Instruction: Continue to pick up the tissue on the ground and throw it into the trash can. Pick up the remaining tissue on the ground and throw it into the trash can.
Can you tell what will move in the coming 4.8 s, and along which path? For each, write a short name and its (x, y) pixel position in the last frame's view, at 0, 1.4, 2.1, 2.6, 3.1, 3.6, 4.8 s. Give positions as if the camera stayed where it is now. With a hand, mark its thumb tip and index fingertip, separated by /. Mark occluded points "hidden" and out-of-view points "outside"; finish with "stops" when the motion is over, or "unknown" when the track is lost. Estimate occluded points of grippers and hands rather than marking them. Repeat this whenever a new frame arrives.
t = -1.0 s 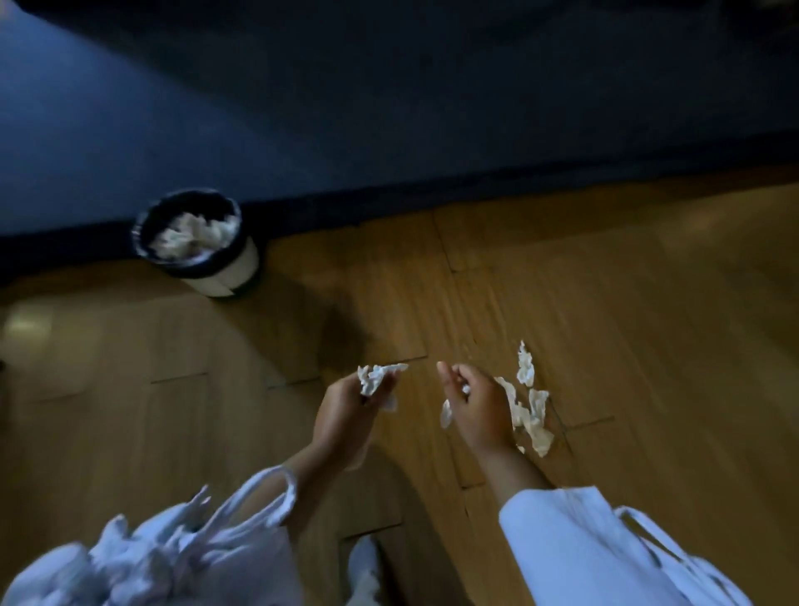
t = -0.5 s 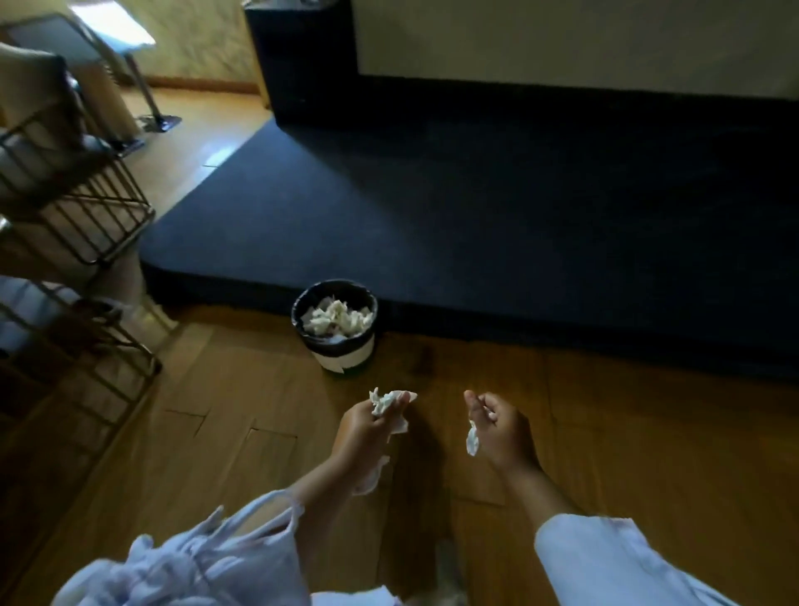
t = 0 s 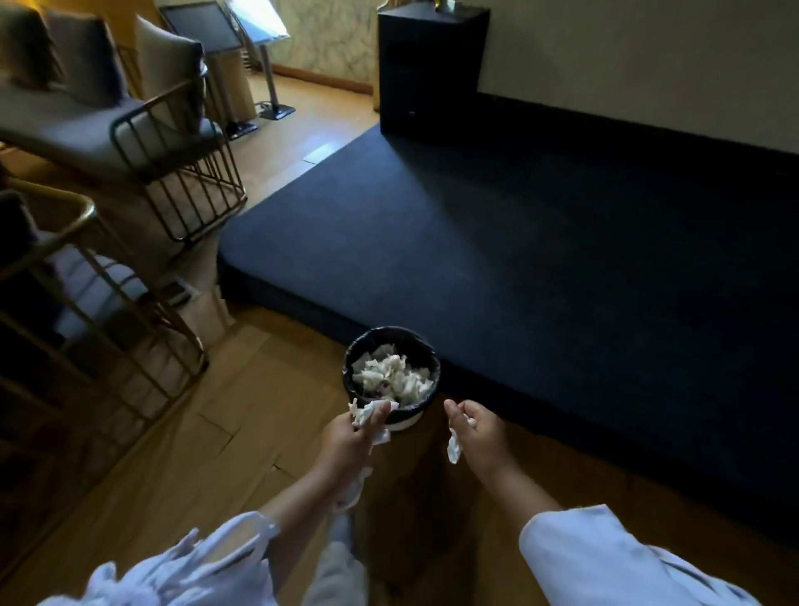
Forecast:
large crumpled white tissue wad: (370, 416) (384, 346) hidden hidden hidden hidden hidden
small crumpled white tissue: (456, 442) (413, 349) hidden hidden hidden hidden hidden
left hand: (393, 402)/(396, 420) (386, 334)/(376, 345) (474, 375)/(467, 375) outside outside outside outside
right hand: (445, 405)/(453, 430) (415, 340)/(418, 346) (493, 402)/(496, 400) outside outside outside outside

